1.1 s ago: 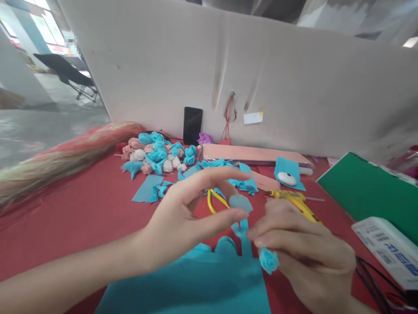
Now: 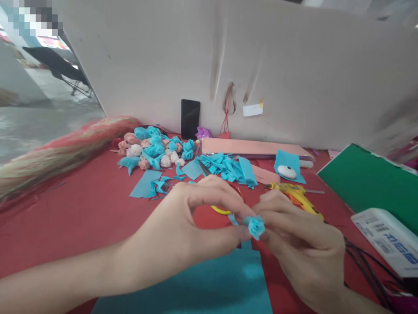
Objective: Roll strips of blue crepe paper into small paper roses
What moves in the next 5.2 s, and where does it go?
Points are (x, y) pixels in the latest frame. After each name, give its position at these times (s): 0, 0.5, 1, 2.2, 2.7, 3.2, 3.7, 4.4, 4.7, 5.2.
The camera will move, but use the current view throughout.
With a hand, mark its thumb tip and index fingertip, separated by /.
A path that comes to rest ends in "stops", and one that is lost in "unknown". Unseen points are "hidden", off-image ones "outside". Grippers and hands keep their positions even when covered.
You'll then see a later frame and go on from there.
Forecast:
blue crepe paper rose on a stem: (256, 228) (254, 222) (255, 224) (253, 214) (249, 212) (246, 215) (242, 244) (230, 242) (232, 233) (232, 226)
left hand: (249, 230)/(261, 229) (254, 232)/(269, 232) (253, 231)/(266, 230) (253, 223)/(258, 233) (251, 223)/(249, 231) (250, 220)/(245, 228) (247, 252)/(246, 249) (233, 251)/(242, 254) (234, 239)/(241, 238) (230, 233)/(236, 231)
right hand: (248, 223)/(246, 234) (246, 222)/(242, 233) (244, 224)/(250, 209) (246, 227)/(255, 231) (242, 221)/(247, 224) (235, 229)/(237, 233) (247, 246)/(248, 265) (243, 247)/(241, 262) (247, 232)/(240, 247) (248, 228)/(243, 245)

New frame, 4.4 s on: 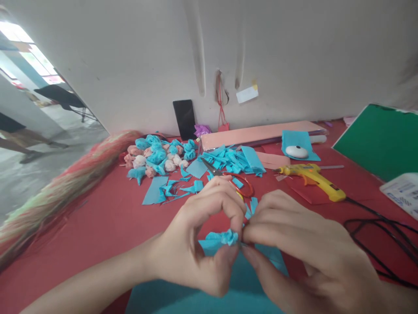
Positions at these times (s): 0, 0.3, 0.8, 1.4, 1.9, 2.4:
blue crepe paper rose on a stem: (229, 237) (231, 228) (232, 220) (229, 223) (228, 225) (230, 217)
left hand: (233, 245)/(239, 248) (234, 233)/(238, 231) (232, 227)/(235, 225) (229, 228)/(235, 231) (227, 231)/(236, 232) (230, 226)/(233, 225)
right hand: (244, 240)/(241, 256) (246, 224)/(241, 241) (248, 219)/(245, 238) (242, 224)/(239, 232) (242, 227)/(243, 249) (239, 218)/(239, 239)

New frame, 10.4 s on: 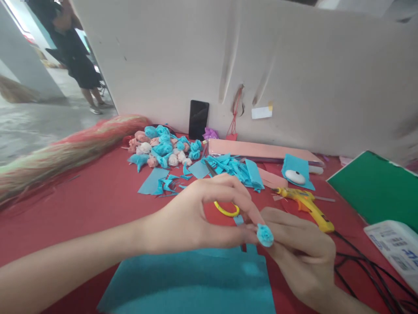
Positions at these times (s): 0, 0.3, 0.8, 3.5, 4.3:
blue crepe paper rose on a stem: (265, 235) (255, 234) (252, 227) outside outside
left hand: (258, 241)/(263, 233) (250, 244)/(254, 239) (251, 237)/(248, 234) (203, 247)/(214, 248) (207, 239)/(211, 245)
right hand: (258, 230)/(248, 231) (246, 235)/(230, 246) (246, 225)/(237, 232) outside outside

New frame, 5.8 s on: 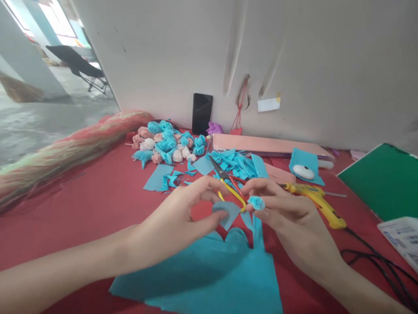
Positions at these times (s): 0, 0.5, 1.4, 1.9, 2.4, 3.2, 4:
blue crepe paper rose on a stem: (257, 203) (297, 205) (290, 222) (282, 218) (285, 202) (292, 210) (306, 202)
blue crepe paper petal: (227, 214) (264, 207) (285, 207) (274, 200) (269, 194) (286, 200) (292, 200)
left hand: (225, 209)/(229, 199) (267, 211)/(270, 203) (279, 209)/(299, 214) (268, 196)/(279, 206) (264, 194)/(273, 191) (261, 207)/(287, 176) (241, 219)/(322, 186)
right hand: (245, 209)/(244, 214) (283, 210)/(280, 211) (278, 219)/(269, 219) (272, 215)/(269, 207) (277, 207)/(273, 202) (275, 211)/(265, 204) (292, 213)/(295, 215)

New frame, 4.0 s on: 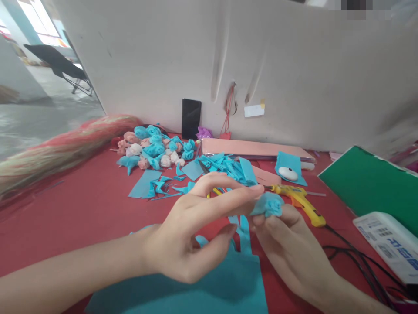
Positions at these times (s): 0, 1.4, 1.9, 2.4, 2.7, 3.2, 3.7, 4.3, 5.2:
blue crepe paper rose on a stem: (274, 206) (280, 219) (271, 206) (255, 212) (256, 218) (250, 215) (249, 216) (255, 218) (256, 213)
blue crepe paper petal: (263, 204) (276, 210) (261, 208) (247, 212) (247, 217) (243, 214) (242, 215) (247, 216) (254, 221)
left hand: (221, 225)/(284, 191) (222, 244)/(280, 199) (220, 234)/(281, 191) (255, 218)/(257, 224) (267, 228)/(267, 238) (253, 224)/(251, 231) (247, 222)/(244, 234) (257, 226)/(258, 231) (250, 208)/(246, 218)
right hand: (263, 216)/(265, 218) (261, 217)/(259, 202) (254, 210)/(249, 218) (252, 221)/(249, 223) (249, 226)/(247, 233) (245, 224)/(247, 235) (237, 231)/(238, 229) (249, 229)/(250, 222) (256, 227)/(255, 239)

